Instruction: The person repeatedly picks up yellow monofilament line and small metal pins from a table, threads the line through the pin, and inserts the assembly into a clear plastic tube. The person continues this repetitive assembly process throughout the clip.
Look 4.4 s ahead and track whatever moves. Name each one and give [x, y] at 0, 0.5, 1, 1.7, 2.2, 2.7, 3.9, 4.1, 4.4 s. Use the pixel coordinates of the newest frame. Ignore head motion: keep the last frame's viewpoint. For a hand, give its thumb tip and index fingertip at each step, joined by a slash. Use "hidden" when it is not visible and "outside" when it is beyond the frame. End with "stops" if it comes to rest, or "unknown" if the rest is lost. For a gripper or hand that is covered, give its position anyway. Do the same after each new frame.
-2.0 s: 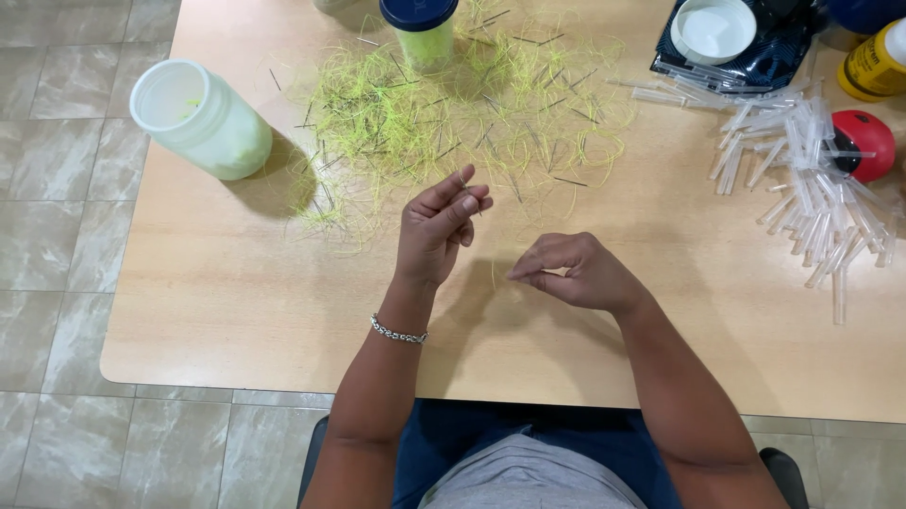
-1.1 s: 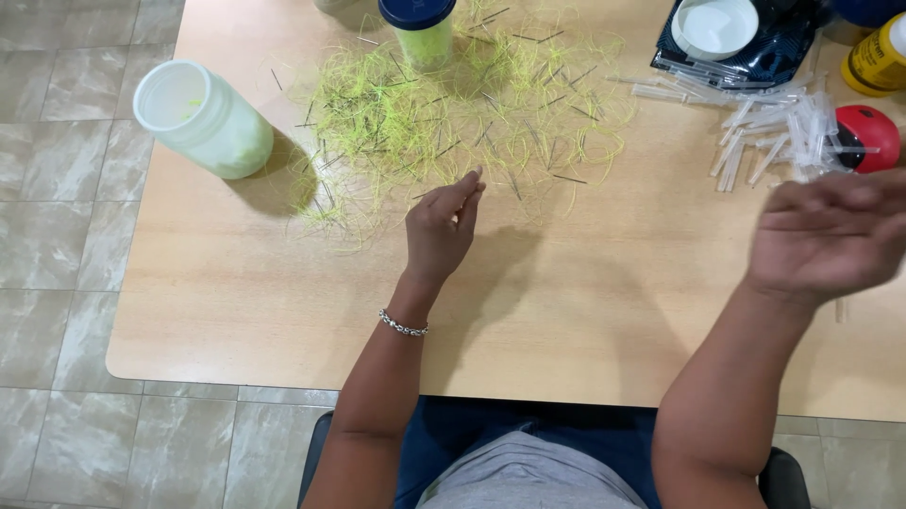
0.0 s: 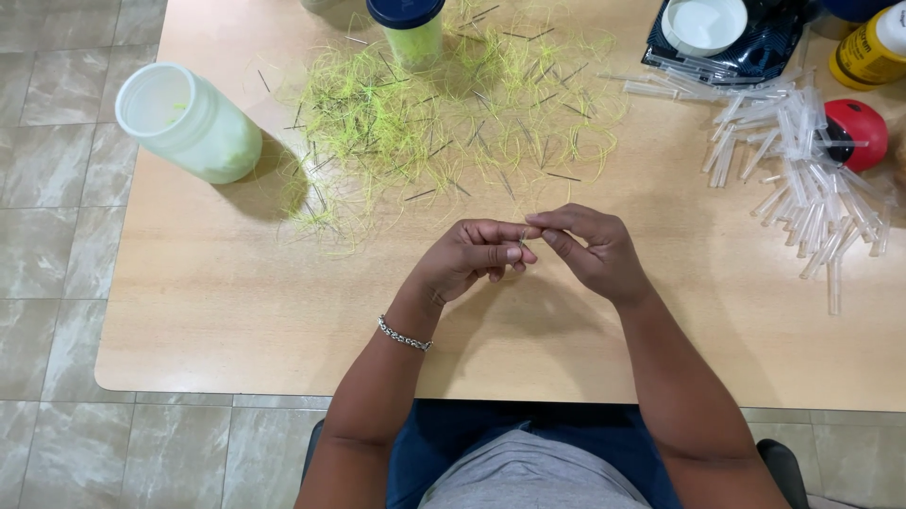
yellow line with metal pin: [522, 243] [519, 240] [501, 211] [492, 206] [524, 244] [521, 244] [501, 198] [509, 204] [505, 209]
left hand: [519, 256]/[534, 233] [513, 254]/[525, 228] [501, 217]/[496, 184] [495, 215]/[498, 195] [519, 253]/[531, 238] [517, 254]/[531, 235] [503, 218]/[499, 189] [506, 220]/[514, 206] [509, 225]/[508, 196]
right hand: [543, 235]/[532, 221] [533, 226]/[527, 222] [527, 239]/[521, 236] [798, 191]/[809, 177] [541, 228]/[528, 218] [531, 234]/[531, 227] [528, 252]/[525, 249] [575, 233]/[570, 231] [678, 201]/[677, 194]

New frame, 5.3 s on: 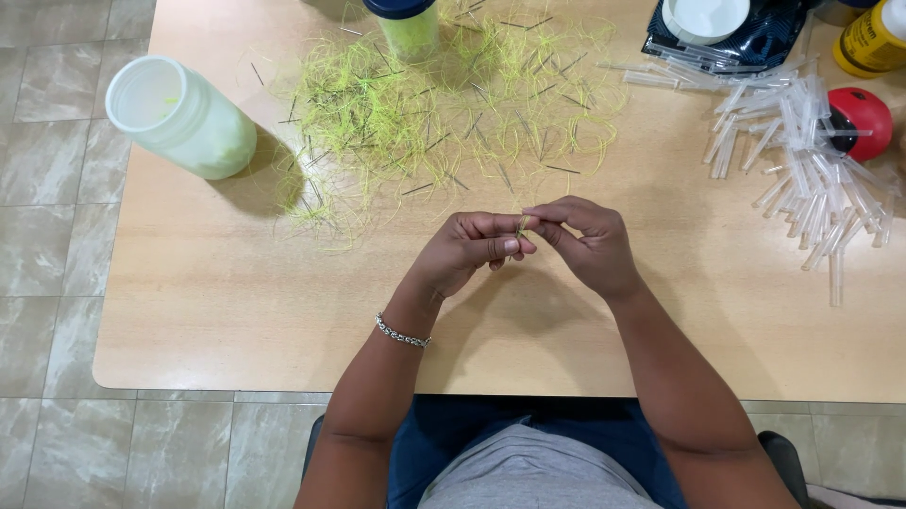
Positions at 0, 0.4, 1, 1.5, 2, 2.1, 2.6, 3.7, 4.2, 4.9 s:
yellow line with metal pin: [522, 230] [506, 210] [523, 208] [525, 248] [526, 222] [525, 219] [507, 227] [732, 186] [739, 193] [588, 252]
clear plastic tube: hidden hidden hidden hidden hidden hidden hidden hidden [708, 118] [561, 237]
left hand: [517, 246]/[530, 221] [508, 220]/[506, 186] [512, 220]/[526, 209] [520, 262]/[517, 215] [521, 235]/[519, 215] [518, 227]/[517, 213] [508, 231]/[507, 230] [713, 180]/[695, 180] [694, 148]/[687, 137] [586, 260]/[583, 250]
right hand: [530, 225]/[528, 212] [521, 228]/[514, 222] [539, 216]/[538, 215] [528, 248]/[522, 238] [539, 220]/[536, 218] [538, 219]/[537, 216] [507, 248]/[512, 212] [740, 195]/[738, 195] [750, 190]/[750, 191] [595, 250]/[598, 250]

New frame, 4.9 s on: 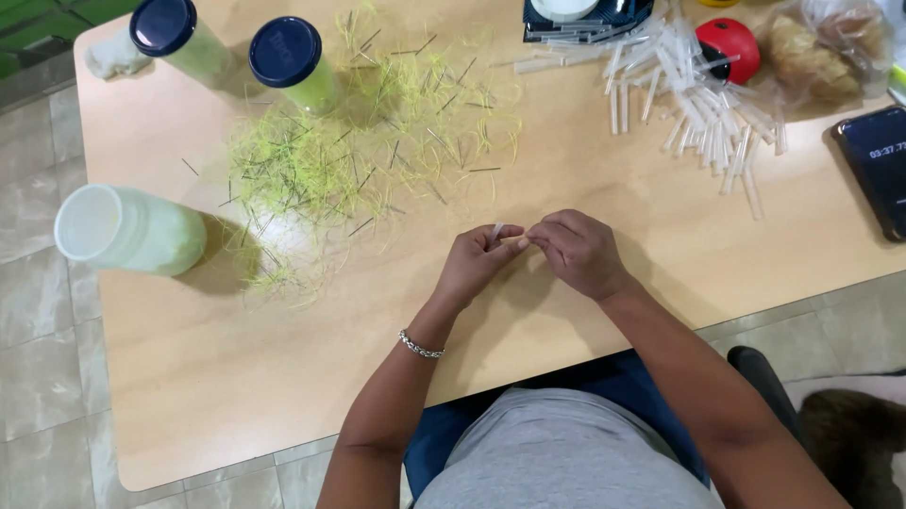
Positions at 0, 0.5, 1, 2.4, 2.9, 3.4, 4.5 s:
yellow line with metal pin: [525, 238] [520, 240] [535, 229] [520, 242] [529, 237] [529, 252] [520, 255]
clear plastic tube: [497, 232] [492, 233] [510, 239] hidden [523, 239] [525, 252] [523, 255]
left hand: [524, 246]/[521, 236] [519, 249]/[518, 246] [510, 240]/[524, 218] [515, 250]/[518, 244] [519, 244]/[522, 233] [517, 256]/[520, 255] [517, 259]/[519, 257]
right hand: [530, 234]/[534, 233] [525, 237]/[527, 240] [543, 224]/[541, 224] [524, 246]/[517, 235] [535, 235]/[532, 226] [521, 257]/[522, 240] [524, 253]/[523, 249]

